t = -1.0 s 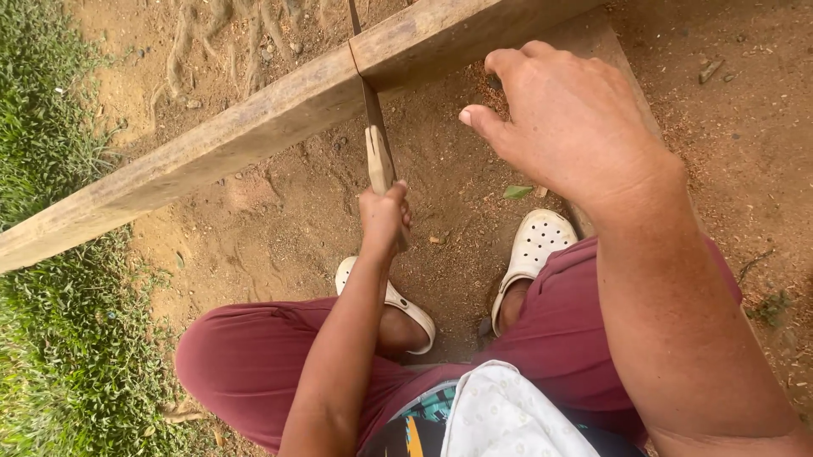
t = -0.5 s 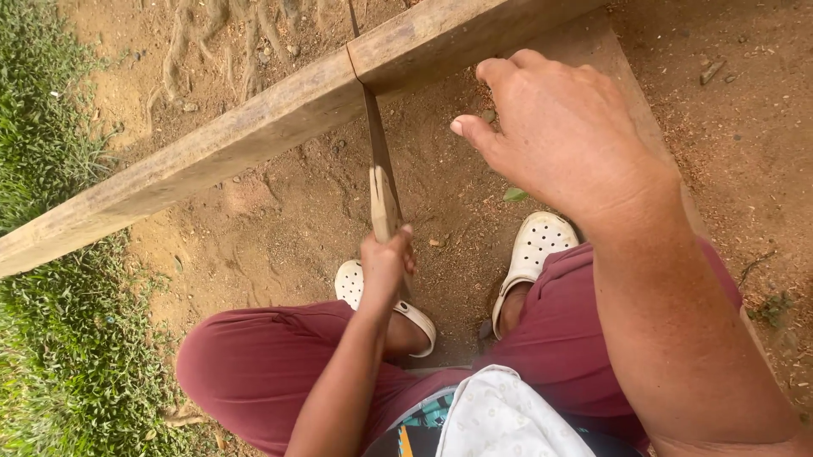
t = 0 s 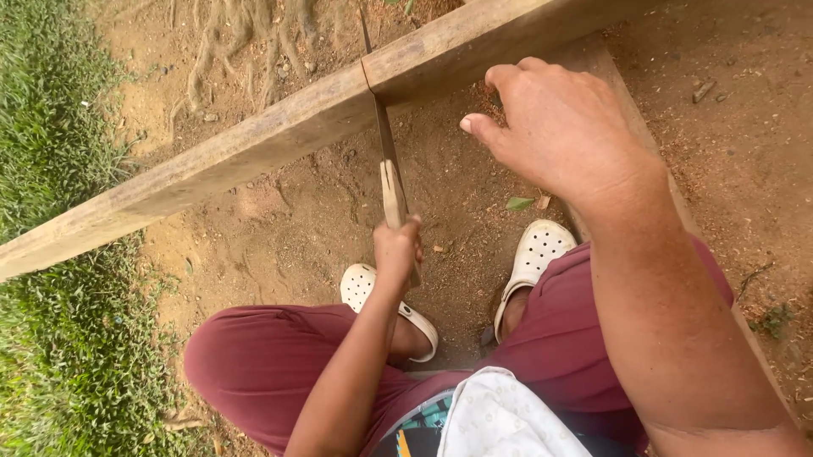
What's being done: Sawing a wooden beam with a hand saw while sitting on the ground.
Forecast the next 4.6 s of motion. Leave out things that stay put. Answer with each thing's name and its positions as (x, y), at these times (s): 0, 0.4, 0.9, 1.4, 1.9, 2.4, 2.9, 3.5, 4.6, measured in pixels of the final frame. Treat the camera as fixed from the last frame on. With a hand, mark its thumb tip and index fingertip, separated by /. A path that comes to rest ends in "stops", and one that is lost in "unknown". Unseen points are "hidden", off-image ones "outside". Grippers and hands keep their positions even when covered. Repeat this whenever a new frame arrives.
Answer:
hand saw with wooden handle: (389, 157) (391, 168) (395, 201) (375, 108) (394, 191) (392, 177) (380, 125) (392, 159) (404, 206)
left hand: (419, 222)/(420, 226) (417, 229)/(417, 234) (422, 270)/(419, 275) (403, 159)/(406, 164) (420, 256)/(419, 259) (419, 243)/(420, 250) (407, 177)/(409, 184) (421, 211)/(422, 218) (435, 266)/(432, 275)
right hand: (471, 125)/(501, 76) (475, 130)/(506, 81) (472, 128)/(502, 84) (479, 123)/(508, 74) (474, 137)/(501, 87) (475, 132)/(509, 90) (477, 136)/(512, 86) (474, 138)/(503, 87) (478, 144)/(514, 106)

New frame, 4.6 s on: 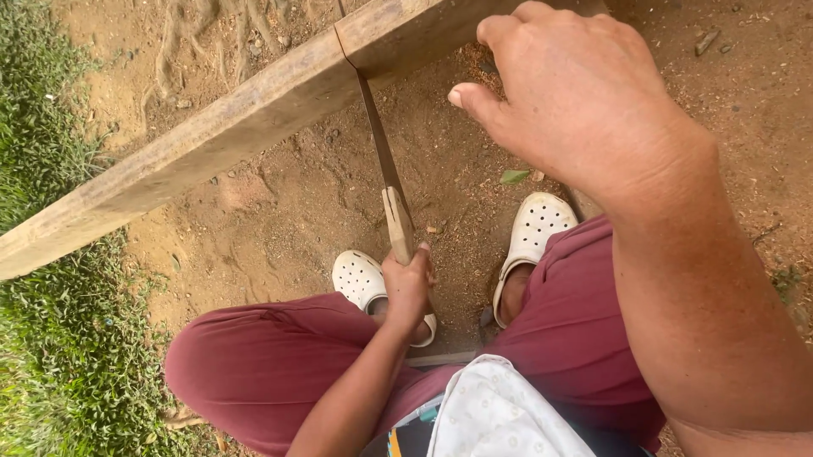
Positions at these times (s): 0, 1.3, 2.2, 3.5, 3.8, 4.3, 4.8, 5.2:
hand saw with wooden handle: (390, 183) (368, 194) (368, 207) (234, 93) (230, 89) (222, 99) (379, 218) (232, 95)
left hand: (426, 245)/(423, 255) (417, 255)/(410, 260) outside (143, 277)/(119, 254) (156, 271)/(137, 248) (143, 277)/(124, 253) (148, 272)/(127, 249) (150, 269)/(125, 246)
right hand: (461, 96)/(501, 48) (449, 131)/(480, 72) (396, 275)/(407, 266) (371, 221)/(378, 223) (355, 193)/(365, 200) (344, 202)/(350, 202) (400, 269)/(410, 267) (352, 195)/(356, 196)

